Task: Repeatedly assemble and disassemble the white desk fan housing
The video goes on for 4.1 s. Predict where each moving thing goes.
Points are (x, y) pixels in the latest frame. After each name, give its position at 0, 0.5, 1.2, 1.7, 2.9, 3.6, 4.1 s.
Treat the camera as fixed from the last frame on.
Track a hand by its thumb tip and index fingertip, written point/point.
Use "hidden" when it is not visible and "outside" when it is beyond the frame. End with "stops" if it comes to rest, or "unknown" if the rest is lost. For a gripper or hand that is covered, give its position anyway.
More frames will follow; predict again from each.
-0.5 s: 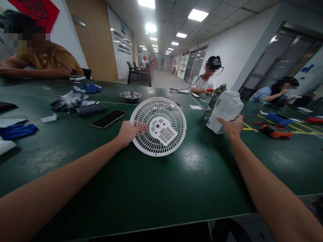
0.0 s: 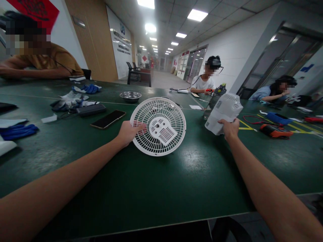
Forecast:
white round fan grille with motor: (158, 127) (158, 127) (157, 127) (158, 127) (161, 122) (158, 137) (158, 139)
stack of white motor covers: (224, 113) (224, 115) (223, 116) (221, 119) stops
white vented motor cover: hidden (232, 107) (235, 104) (205, 105) (188, 122) stops
right hand: (219, 120)/(230, 117) (225, 114)/(237, 110) (230, 111)/(241, 108) (204, 115)/(216, 108) (177, 126)/(169, 126) (173, 138)/(174, 124) (187, 125)/(189, 115)

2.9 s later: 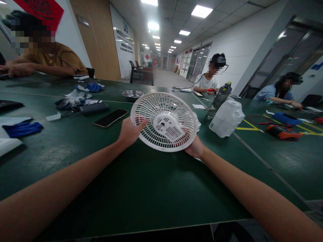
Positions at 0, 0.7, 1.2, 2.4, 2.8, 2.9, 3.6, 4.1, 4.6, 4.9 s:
white round fan grille with motor: (164, 122) (161, 137) (161, 139) (162, 141) (160, 147) stops
white vented motor cover: (195, 122) (195, 122) (191, 123) (170, 123) (168, 128) (168, 128) (168, 129) (164, 130) stops
left hand: (148, 121)/(146, 120) (147, 123)/(151, 125) (149, 126)/(151, 127) (154, 129)/(157, 116) (160, 140)/(158, 128) (160, 141)/(158, 129) (159, 142)/(158, 127) (156, 148)/(157, 112) (157, 149)/(159, 115) (154, 155)/(159, 115)
right hand: (181, 126)/(172, 125) (176, 138)/(177, 123) (190, 125)/(193, 115) (175, 136)/(179, 116) (174, 141)/(175, 117) (173, 142)/(174, 117) (172, 144)/(175, 117) (169, 150)/(172, 117) (168, 151)/(169, 120) (168, 154)/(168, 120)

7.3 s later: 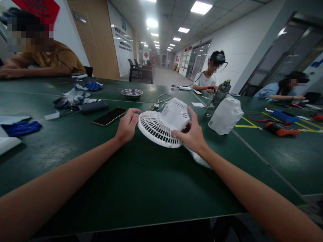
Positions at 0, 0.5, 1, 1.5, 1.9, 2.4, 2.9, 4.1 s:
white round fan grille with motor: (160, 130) (165, 121) (165, 124) stops
stack of white motor covers: (226, 116) (226, 116) (226, 116) (226, 115) (224, 113) (216, 104) (210, 108) (217, 115)
white vented motor cover: (175, 115) (175, 123) (190, 122) (200, 122) (200, 122) (200, 122) hidden hidden
left hand: (139, 114)/(142, 112) (150, 122)/(150, 122) (151, 124)/(150, 124) stops
right hand: (173, 132)/(187, 107) (186, 118)/(175, 126) unknown

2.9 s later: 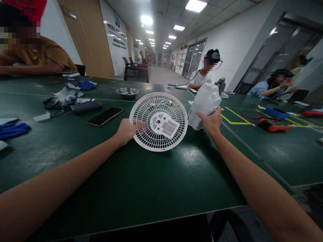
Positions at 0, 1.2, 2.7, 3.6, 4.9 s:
white round fan grille with motor: (158, 122) (159, 122) (162, 117) (154, 138) (153, 142)
stack of white motor covers: (204, 106) (212, 112) stops
white vented motor cover: hidden (219, 93) (181, 117) (182, 117) (160, 120)
left hand: (145, 124)/(144, 123) (145, 124)/(144, 123) (144, 119)/(143, 117) (141, 122)/(145, 122) (150, 133)/(150, 115)
right hand: (198, 113)/(214, 106) (211, 108)/(227, 98) unknown

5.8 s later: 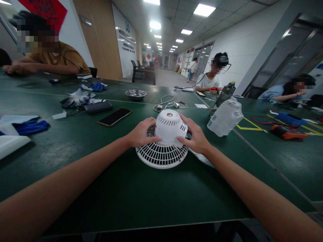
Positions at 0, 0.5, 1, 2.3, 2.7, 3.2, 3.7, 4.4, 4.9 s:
white round fan grille with motor: (161, 147) (162, 147) (165, 144) (164, 140) (164, 140) (164, 140) (164, 140) (165, 139) (171, 123)
white vented motor cover: (170, 127) (170, 127) (173, 130) (174, 125) (174, 125) (174, 125) (174, 125) (177, 123) (181, 125)
left hand: (162, 139)/(163, 125) (163, 140)/(165, 125) (163, 139)/(165, 116) (154, 125)/(156, 113) (154, 124)/(156, 119) (153, 124)/(156, 119) (153, 124)/(156, 119) (147, 118)/(152, 120) (154, 121)/(156, 120)
right hand: (176, 138)/(178, 113) (176, 141)/(178, 113) (176, 145)/(181, 112) (186, 135)/(183, 115) (191, 127)/(188, 124) (194, 121)/(201, 133) (182, 135)/(186, 117) (181, 138)/(185, 115) (189, 121)/(179, 125)

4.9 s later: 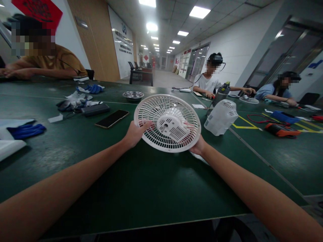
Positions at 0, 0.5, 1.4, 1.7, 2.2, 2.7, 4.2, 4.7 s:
stack of white motor covers: (221, 118) (221, 118) (222, 115) (223, 111) (205, 111) (225, 113) (220, 119) (220, 119)
white vented motor cover: (178, 125) (182, 124) (197, 124) (197, 124) (197, 124) hidden hidden hidden
white vented motor cover: hidden hidden hidden hidden hidden hidden (234, 99) (192, 122)
right hand: (185, 122)/(175, 125) (189, 120)/(189, 114) (214, 122)/(232, 114) (213, 118)/(231, 115) (197, 119)/(212, 113) (220, 118)/(235, 112) (223, 112)/(245, 103) (185, 128)/(194, 120)

